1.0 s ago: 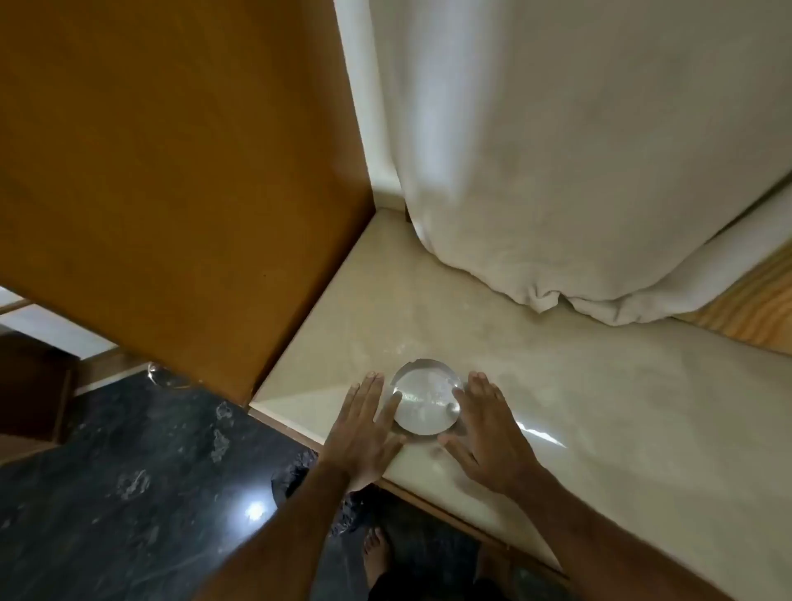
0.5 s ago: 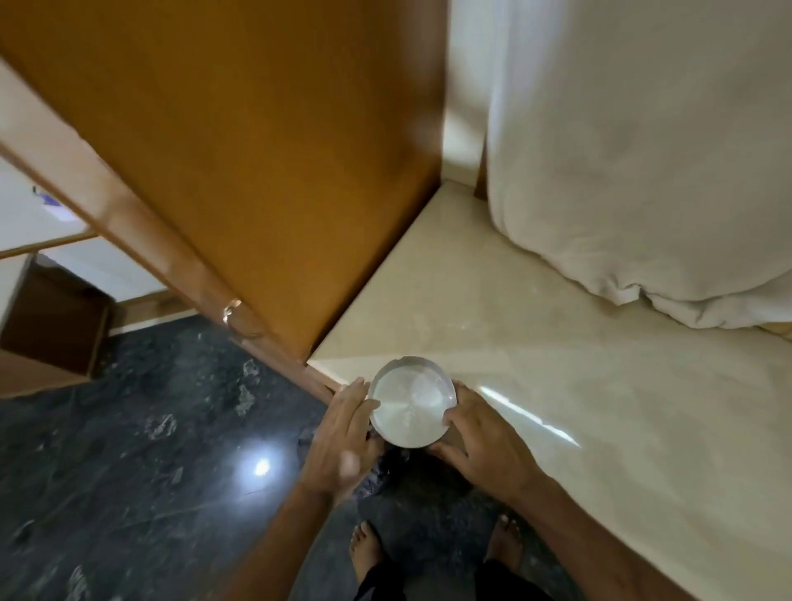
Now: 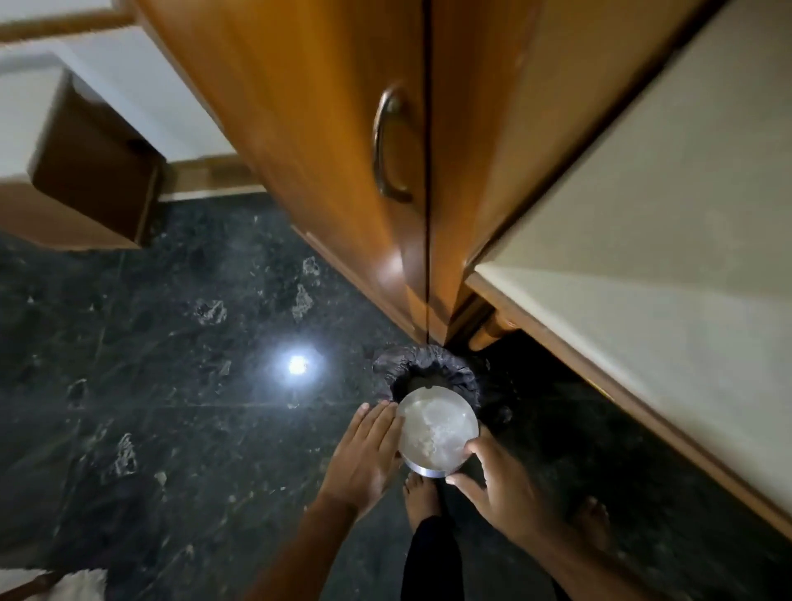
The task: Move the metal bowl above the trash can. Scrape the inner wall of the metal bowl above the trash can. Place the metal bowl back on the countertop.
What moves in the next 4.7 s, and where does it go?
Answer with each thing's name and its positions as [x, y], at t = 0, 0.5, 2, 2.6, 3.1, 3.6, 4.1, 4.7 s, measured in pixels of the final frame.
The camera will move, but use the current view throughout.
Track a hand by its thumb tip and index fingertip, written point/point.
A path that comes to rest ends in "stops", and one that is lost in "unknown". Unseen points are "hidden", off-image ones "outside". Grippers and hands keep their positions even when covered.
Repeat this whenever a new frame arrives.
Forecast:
round metal bowl: [437, 431] [432, 395] [435, 390] [440, 391] [435, 397] [452, 394] outside outside
left hand: [402, 472]/[397, 424] [417, 385]/[411, 381] [414, 386]/[428, 385] [414, 390]/[428, 390] [402, 385]/[415, 394] [491, 447]/[401, 348] outside outside
right hand: [450, 491]/[466, 466] [442, 383]/[451, 388] [418, 454]/[422, 386] [414, 457]/[422, 388] [463, 370]/[470, 385] [487, 391]/[461, 347] outside outside

